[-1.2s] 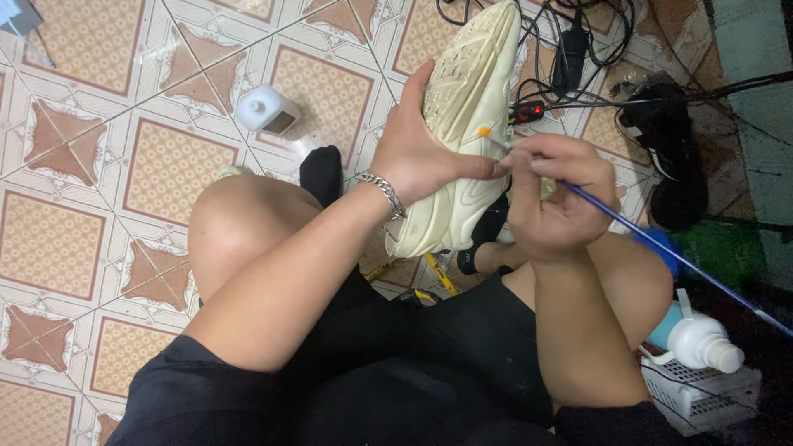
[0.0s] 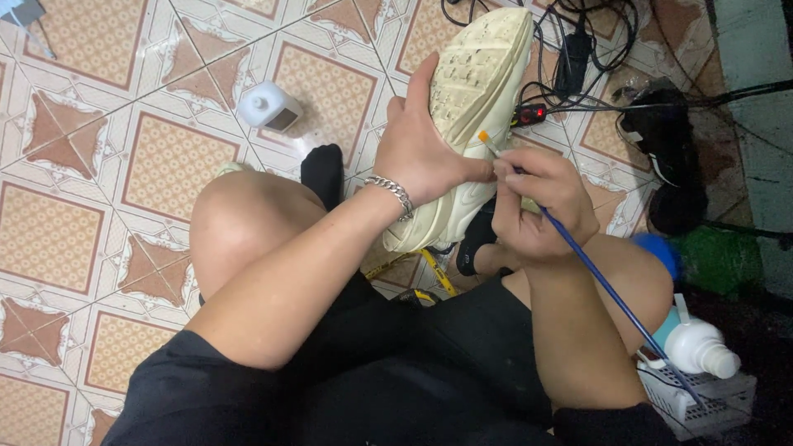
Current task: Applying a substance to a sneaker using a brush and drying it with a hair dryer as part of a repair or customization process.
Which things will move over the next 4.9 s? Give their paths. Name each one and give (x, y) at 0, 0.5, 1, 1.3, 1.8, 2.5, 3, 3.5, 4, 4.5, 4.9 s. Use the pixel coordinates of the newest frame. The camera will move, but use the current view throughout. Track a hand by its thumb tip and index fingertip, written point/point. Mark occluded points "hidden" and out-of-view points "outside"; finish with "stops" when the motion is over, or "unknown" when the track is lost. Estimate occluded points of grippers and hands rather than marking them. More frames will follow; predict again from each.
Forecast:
cream sneaker: (463, 130) (463, 130) (463, 132) (464, 132) (464, 134) (465, 139) (463, 140) (465, 135) (460, 103) (413, 55) (391, 34)
blue-handled paintbrush: (592, 269) (584, 272) (580, 270) (609, 262) (639, 232) (661, 231) (639, 253) (639, 252) (689, 230) (625, 208) (589, 174)
left hand: (486, 173)/(431, 54) (486, 176)/(430, 52) (486, 178)/(432, 54) (495, 178)/(430, 55) (495, 179)/(435, 61) (497, 182)/(439, 69) (510, 169)/(444, 66) (506, 165)/(440, 60) (495, 126)/(419, 32) (424, 60)/(420, 10) (412, 25)/outside
right hand: (496, 165)/(516, 180) (488, 167)/(506, 184) (492, 165)/(505, 181) (511, 158)/(532, 177) (521, 159)/(556, 171) (531, 151)/(561, 163) (511, 142)/(518, 170) (527, 134)/(526, 161) (605, 124)/(628, 146) (607, 131)/(617, 118) (568, 116)/(568, 108)

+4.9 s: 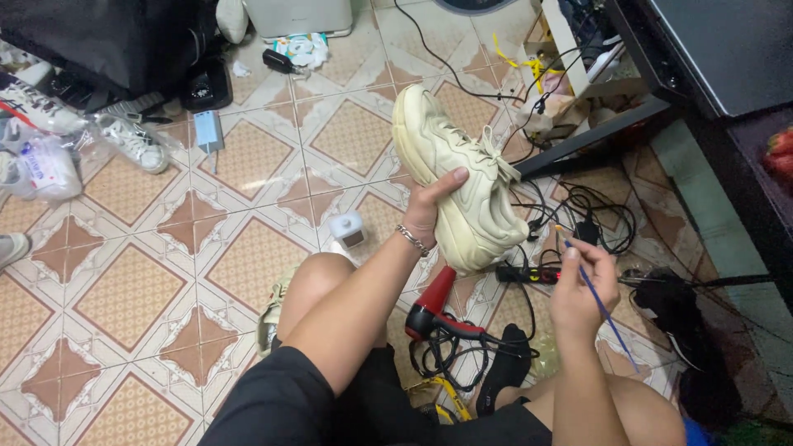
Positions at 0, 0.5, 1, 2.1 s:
cream sneaker: (456, 181) (460, 180) (458, 194) (420, 244)
blue-handled paintbrush: (596, 297) (589, 299) (536, 292) (583, 345)
small jar with white lid: hidden hidden outside (532, 268)
left hand: (471, 176)/(452, 155) (472, 175)/(454, 151) (451, 180)/(464, 180) (419, 235)/(408, 237)
right hand: (575, 251)/(576, 246) (560, 249)/(561, 244) (508, 278)/(535, 236) (599, 281)/(554, 261)

